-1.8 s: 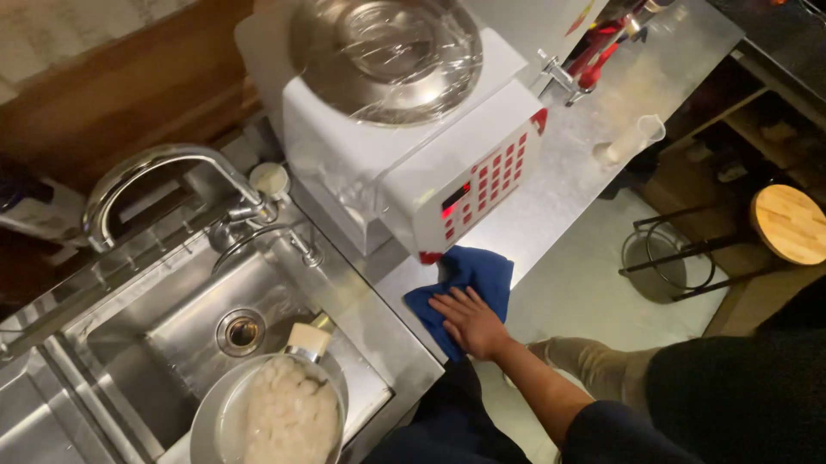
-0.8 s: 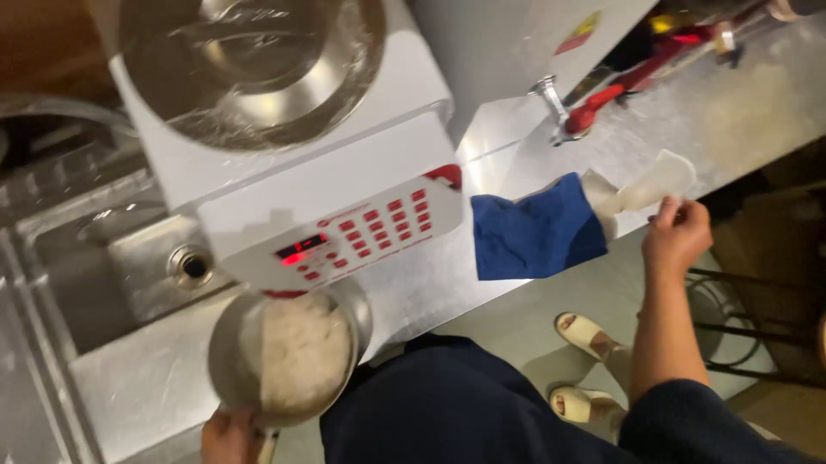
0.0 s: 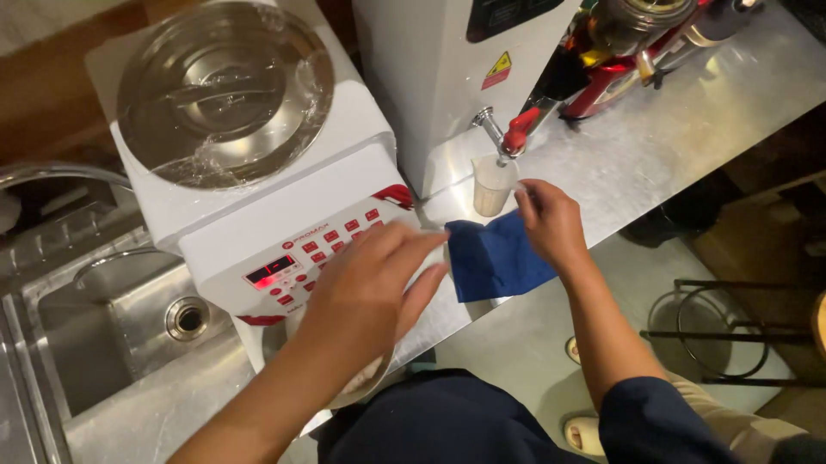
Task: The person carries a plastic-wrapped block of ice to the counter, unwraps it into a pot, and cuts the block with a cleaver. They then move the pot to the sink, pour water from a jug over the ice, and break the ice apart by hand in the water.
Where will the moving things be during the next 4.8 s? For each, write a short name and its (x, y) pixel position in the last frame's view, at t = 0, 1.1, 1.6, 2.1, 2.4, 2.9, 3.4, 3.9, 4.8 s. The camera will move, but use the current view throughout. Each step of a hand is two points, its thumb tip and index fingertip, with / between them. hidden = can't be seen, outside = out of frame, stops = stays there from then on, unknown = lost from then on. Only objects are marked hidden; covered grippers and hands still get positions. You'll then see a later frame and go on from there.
clear plastic measuring jug: (493, 184) hidden (510, 167) (503, 171) (502, 177) (490, 197) hidden hidden (475, 305)
red dispenser tap lever: (520, 130) (554, 159) (542, 142) (542, 142) (542, 142) (546, 148) hidden hidden (546, 142)
left hand: (437, 273)/(436, 238) (551, 175)/(545, 166) unknown
right hand: (515, 193)/(517, 186) (526, 192)/(524, 192) (535, 181)/(537, 178) (526, 184)/(529, 185) (525, 192)/(530, 191) (515, 185)/(518, 186) (522, 185)/(521, 182) (525, 195)/(526, 191) (506, 308)/(509, 304)

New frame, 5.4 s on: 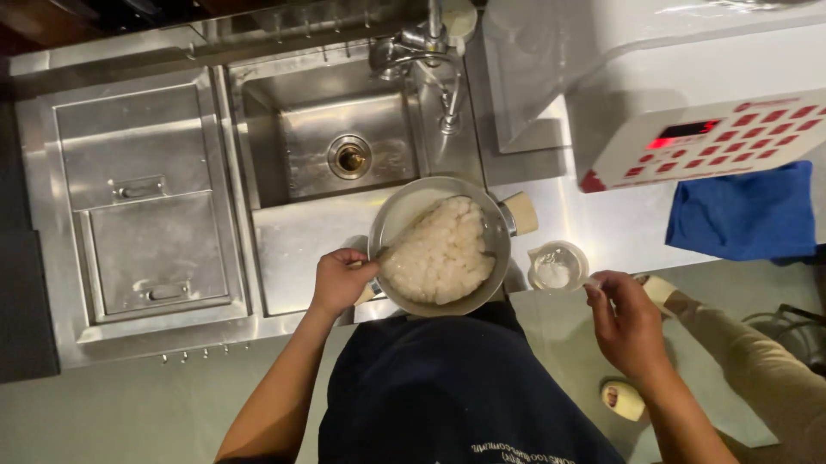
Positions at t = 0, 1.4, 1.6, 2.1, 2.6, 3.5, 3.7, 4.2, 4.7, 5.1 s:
two-handled metal pot of ice: (439, 246) (342, 230) stops
clear plastic measuring jug: (556, 268) (389, 292) (384, 283) (360, 290) (329, 269) (392, 240) (381, 253) (350, 258) (299, 273) (350, 288)
left hand: (376, 264)/(369, 262) (141, 270)/(133, 265) (150, 262)/(144, 260) (150, 262)/(146, 260) stops
right hand: (591, 287)/(594, 280) (428, 297)/(432, 291) (421, 291)/(426, 284) (396, 294)/(402, 285) (362, 274)/(372, 265) (418, 238)/(430, 236) (407, 250)/(420, 247) (374, 258)/(386, 251) (330, 273)/(339, 264) (378, 289)/(388, 280)

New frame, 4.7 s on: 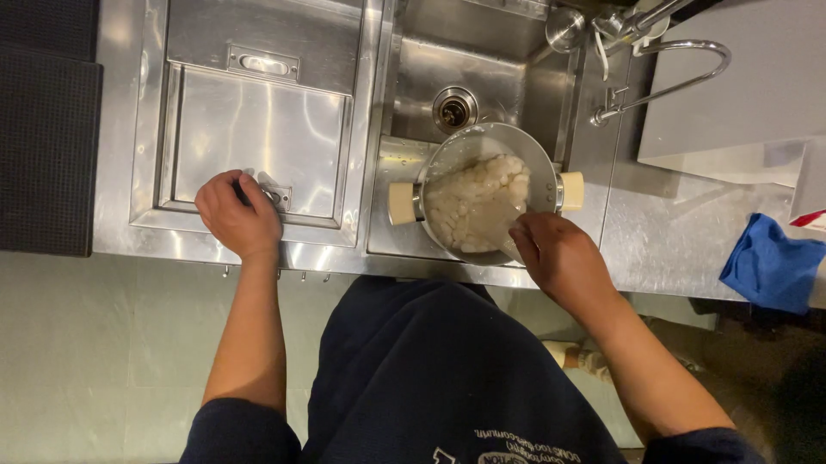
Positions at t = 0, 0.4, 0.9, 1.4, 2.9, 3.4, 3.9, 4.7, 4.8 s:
clear plastic measuring jug: (499, 226) (526, 251) (556, 205) (534, 187) (645, 210) (656, 217) stops
left hand: (246, 177)/(244, 178) (246, 176)/(243, 177) (245, 178)/(242, 179) (246, 178)/(244, 180) (253, 176)/(247, 180) (480, 201)/(482, 180) (485, 191)/(482, 179) stops
right hand: (514, 232)/(522, 225) (543, 257)/(550, 249) (572, 211)/(580, 205) (548, 192)/(556, 186) (643, 241)/(658, 240) (504, 201)/(532, 191) (494, 202)/(517, 212) (497, 199)/(518, 207) (498, 199)/(520, 205)

